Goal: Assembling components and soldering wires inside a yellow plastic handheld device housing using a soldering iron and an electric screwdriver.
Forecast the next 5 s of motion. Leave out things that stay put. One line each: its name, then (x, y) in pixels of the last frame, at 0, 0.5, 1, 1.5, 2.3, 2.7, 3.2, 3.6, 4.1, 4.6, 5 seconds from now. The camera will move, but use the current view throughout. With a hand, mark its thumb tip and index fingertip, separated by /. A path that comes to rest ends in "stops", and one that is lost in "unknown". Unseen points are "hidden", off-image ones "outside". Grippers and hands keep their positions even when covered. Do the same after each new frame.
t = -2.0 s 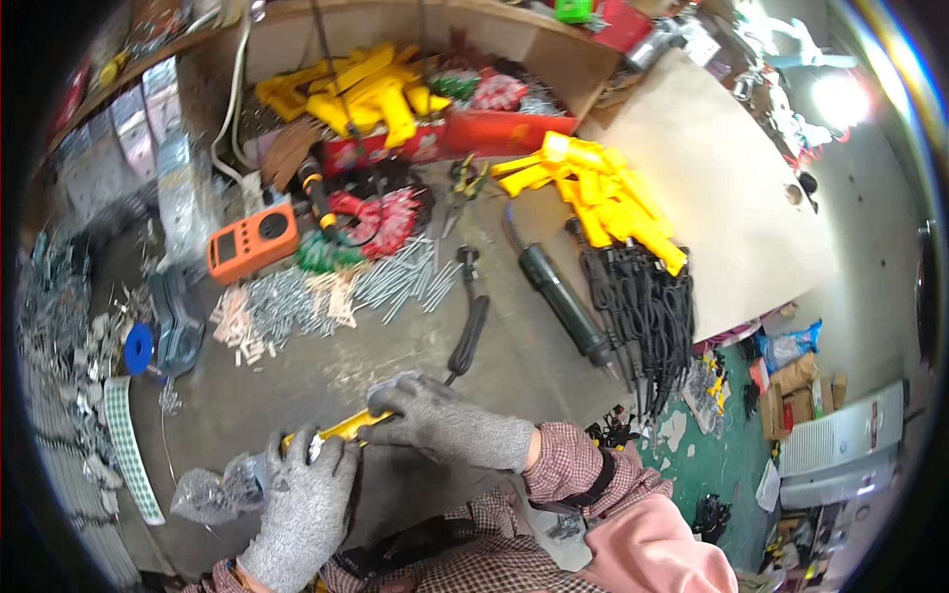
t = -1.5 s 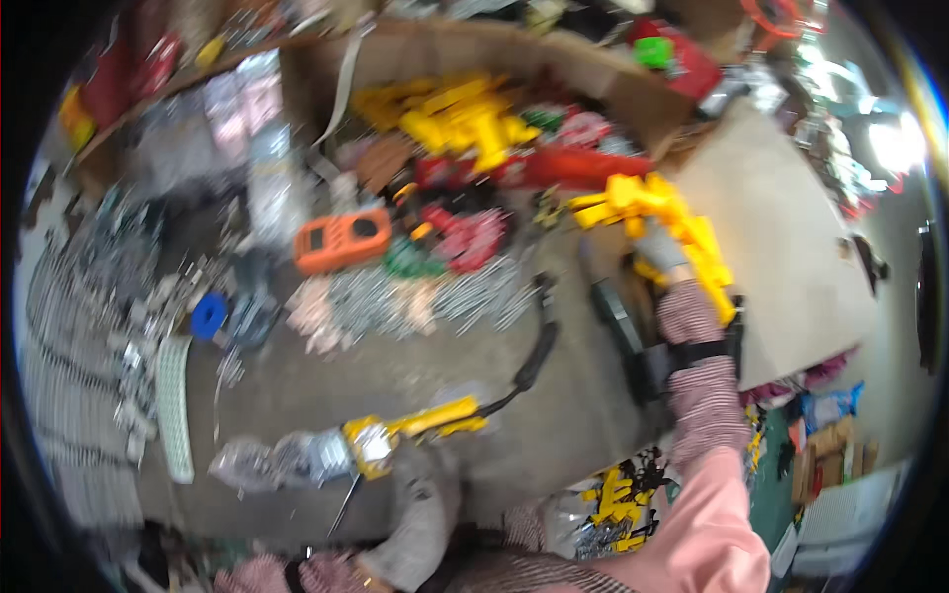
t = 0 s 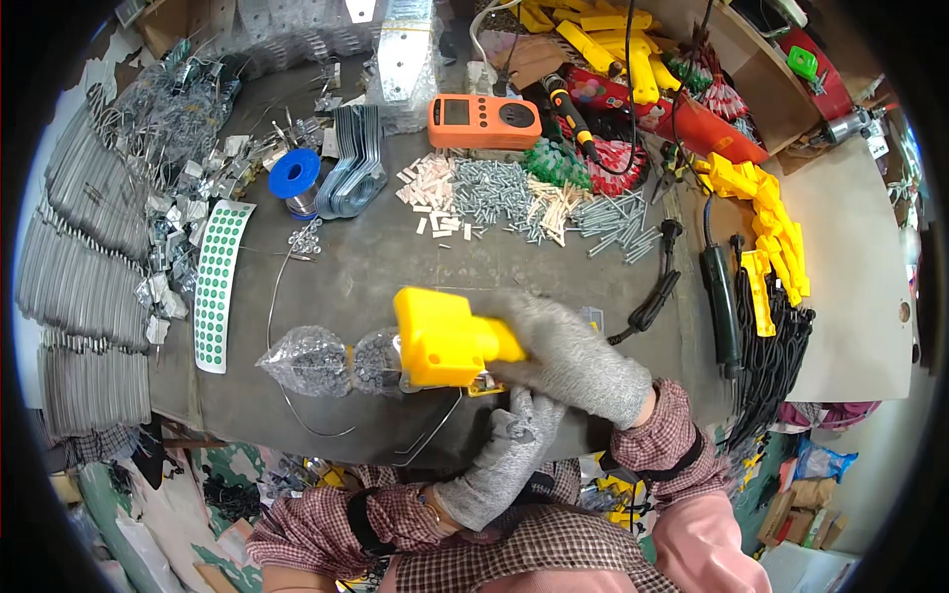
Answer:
yellow corded tool body with bubble-wrapped metal tip: (486, 385) (516, 352) (510, 369) (524, 365) (512, 350) (518, 358) (518, 358) (499, 366) (489, 357) stops
yellow plastic housing cover: (466, 339) (682, 335) (518, 354) (529, 350) (519, 342) (520, 352) (520, 352) (500, 354) (490, 345) (502, 352) (502, 352)
left hand: (527, 409)/(533, 381) (520, 416)/(538, 378) (526, 470)/(530, 417) (511, 389)/(503, 323) (499, 389)/(487, 306) (504, 284)/(489, 235) (481, 214)/(494, 193) (461, 401)/(479, 382) (456, 404)/(485, 387) (469, 185)/(477, 167) (565, 306)/(570, 292)
right hand: (499, 360)/(487, 300) (614, 327)/(624, 310) (551, 366)/(527, 326) (540, 367)/(527, 321) (522, 285)/(497, 232) (533, 249)/(520, 221) (529, 178)/(536, 172) (525, 387)/(529, 372) (512, 382)/(521, 366) (506, 194)/(509, 181) (517, 170)/(516, 157)

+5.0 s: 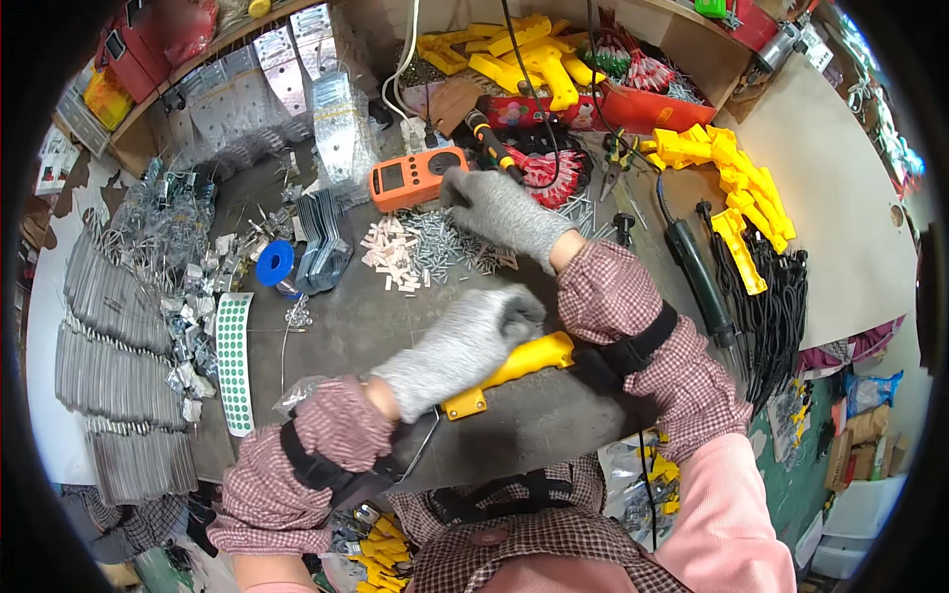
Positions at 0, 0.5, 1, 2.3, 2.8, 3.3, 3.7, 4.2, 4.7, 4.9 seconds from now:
yellow corded tool body with bubble-wrapped metal tip: (486, 385) (486, 385) (486, 385) (476, 385) (465, 385) (463, 391) (463, 391) (473, 391) (475, 378) (487, 377)
yellow plastic housing cover: (494, 378) (494, 378) (494, 378) (479, 379) (469, 379) (466, 385) (466, 385) (474, 385) (482, 370) (495, 367)
left hand: (523, 325)/(528, 310) (527, 351)/(549, 324) (457, 278)/(469, 254) (447, 361)/(462, 351) (433, 391)/(446, 350) (558, 220)/(558, 217) (491, 335)/(507, 319) (484, 357)/(507, 328) (482, 385)/(484, 345) (491, 393)/(493, 351)
right hand: (458, 213)/(456, 201) (468, 237)/(464, 225) (493, 246)/(495, 233) (559, 377)/(557, 337) (650, 236)/(650, 223) (639, 262)/(644, 253) (549, 401)/(532, 385) (511, 406)/(491, 389) (609, 324)/(621, 289) (700, 291)/(719, 261)

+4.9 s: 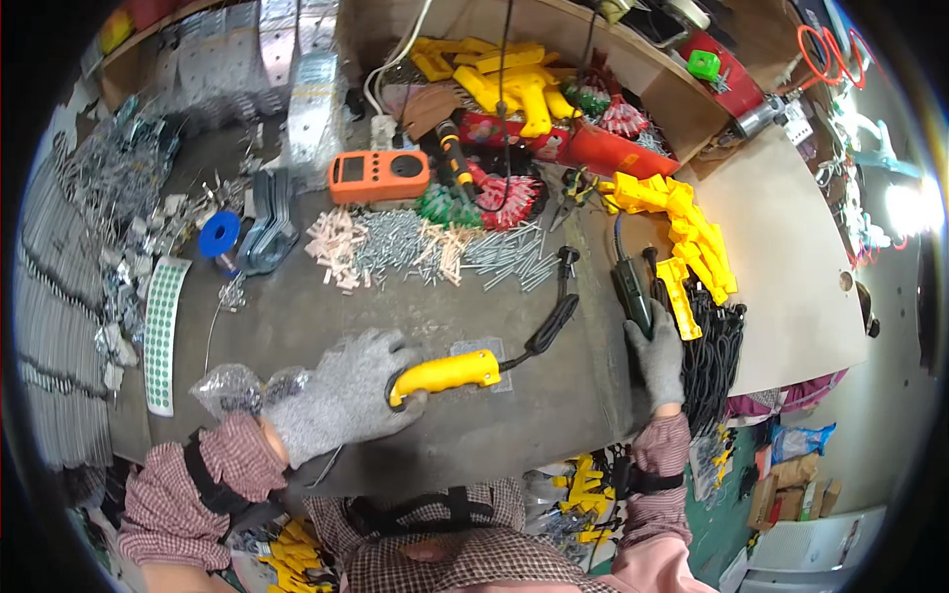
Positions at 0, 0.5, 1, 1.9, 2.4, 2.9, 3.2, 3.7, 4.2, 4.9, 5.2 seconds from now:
yellow corded tool body with bubble-wrapped metal tip: (409, 387) (350, 380) (357, 387) (355, 394) (354, 404) (411, 390) (412, 395) (404, 391) (418, 395) (419, 403) (412, 406)
yellow plastic housing cover: (418, 378) (478, 372) (485, 377) (481, 378) (481, 385) (414, 383) (417, 382) (408, 380) (419, 387) (418, 398) (411, 401)
dark green electric screwdriver: (638, 304) (621, 306) (624, 380) (615, 312) (596, 320) (557, 393) (403, 416) (419, 400) (457, 420) (399, 294) (478, 301)
left hand: (414, 402)/(419, 360) (459, 391)/(486, 339) (454, 390)/(485, 338) (470, 395)/(474, 346) (468, 395)/(454, 360) (382, 390)/(383, 346) (378, 401)/(374, 366) (368, 397)/(383, 347) (375, 404)/(377, 350) (380, 409)/(371, 355) (378, 412)/(373, 353)
right hand: (630, 326)/(652, 300) (671, 325)/(603, 246) (614, 422)/(561, 364) (663, 354)/(598, 279) (612, 366)/(537, 304) (659, 448)/(533, 326) (403, 457)/(379, 411) (464, 428)/(396, 368) (417, 444)/(409, 426) (426, 357)/(387, 279) (536, 369)/(442, 283)

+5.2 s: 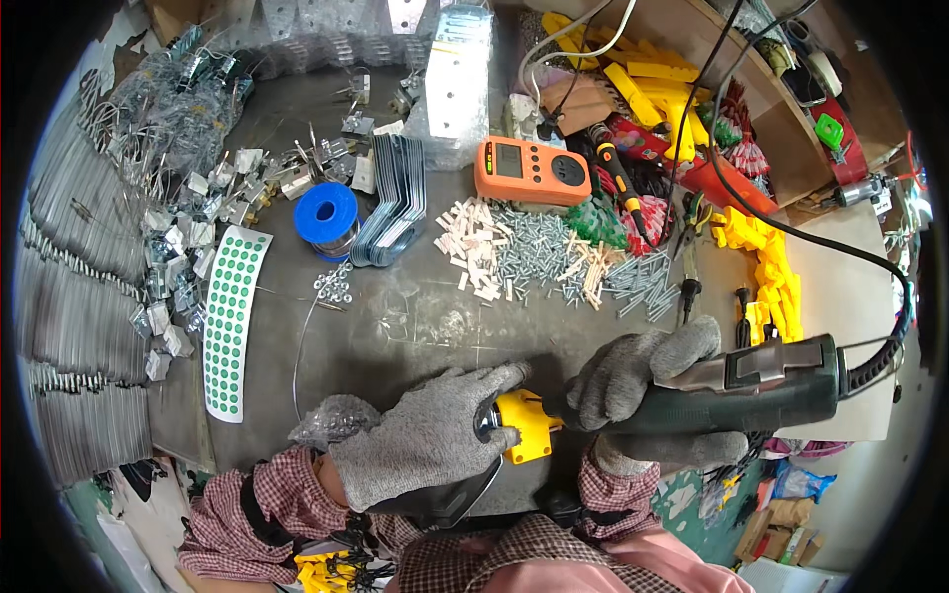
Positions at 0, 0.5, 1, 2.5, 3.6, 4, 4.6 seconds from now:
dark green electric screwdriver: (712, 394) (695, 419) (758, 398) (656, 372) (651, 368) stops
left hand: (516, 441)/(510, 372) (507, 439)/(504, 376) (536, 444)/(531, 378) (498, 463)/(476, 393) (468, 460)/(488, 390) (487, 478)/(474, 381) (486, 468)/(467, 400)
right hand: (741, 461)/(665, 356) (605, 447)/(593, 426) (807, 451)/(807, 308) (713, 356)/(698, 341) (712, 356)/(689, 339) (699, 351)/(683, 319) (700, 352)/(686, 338)

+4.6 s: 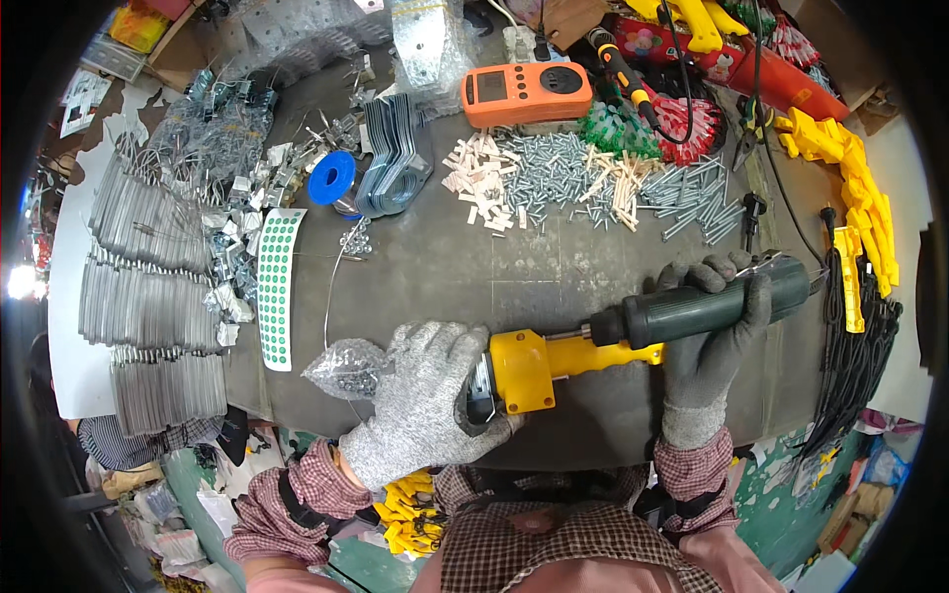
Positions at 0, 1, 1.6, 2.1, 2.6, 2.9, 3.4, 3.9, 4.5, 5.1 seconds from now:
dark green electric screwdriver: (697, 307) (712, 347) (711, 346) (708, 353) (711, 349) (706, 344) (708, 347) (707, 341) (712, 354) (703, 350)
sheet of green round stickers: (277, 289) (277, 289) (277, 289) (277, 289) (277, 289) (273, 284) (281, 259) (281, 290) (283, 282) (283, 282)
left hand: (508, 417)/(483, 340) (474, 405)/(471, 339) (475, 405)/(477, 337) (483, 404)/(480, 339) (391, 318)/(398, 270) (373, 294)/(353, 232) (340, 294)/(321, 232) (291, 245)/(297, 225) (373, 266)/(369, 255) (470, 404)/(487, 373)
right hand: (763, 281)/(744, 263) (779, 326)/(764, 290) (780, 329)/(766, 293) (766, 334)/(750, 317) (761, 337)/(750, 283) stops

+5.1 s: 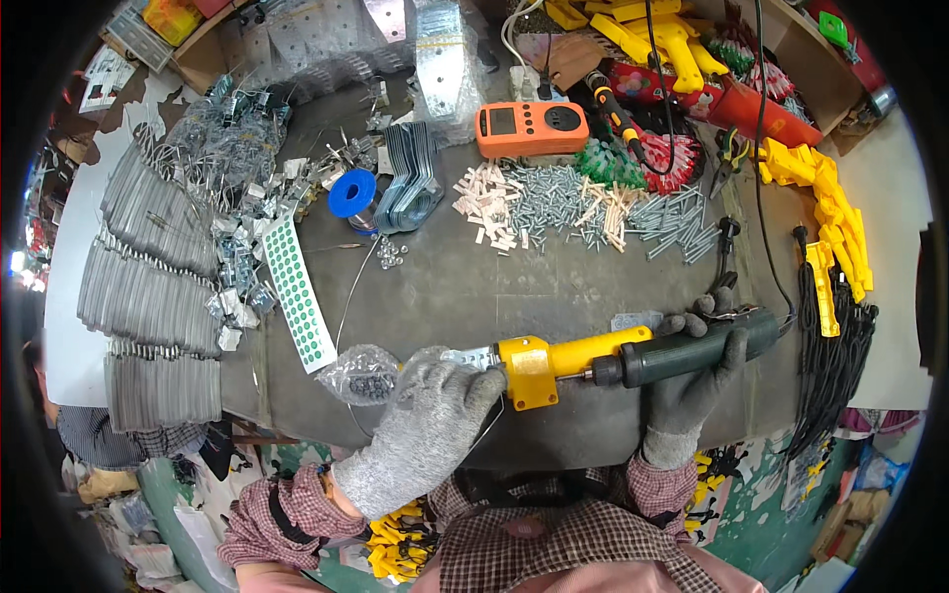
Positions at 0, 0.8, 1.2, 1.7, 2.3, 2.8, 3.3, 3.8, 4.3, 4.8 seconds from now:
dark green electric screwdriver: (688, 351) (686, 349) (688, 352) (689, 360) (707, 318) (690, 321) (683, 320) (680, 320) (681, 316) (697, 321)
left hand: (476, 407)/(492, 376) (481, 390)/(474, 340) (489, 407)/(482, 353) (492, 409)/(492, 347) (407, 277)/(409, 258) (426, 285)/(423, 271) (480, 371)/(495, 333) (477, 372)/(485, 337) (478, 373)/(497, 337) (475, 380)/(496, 332)
right hand: (742, 335)/(725, 291) (733, 332)/(720, 295) (721, 334)/(717, 316) (728, 340)/(726, 323) (764, 320)/(732, 268) (736, 302)/(724, 275) (737, 301)/(722, 270) (736, 298)/(721, 272) (734, 294)/(717, 276) (726, 309)/(700, 295)

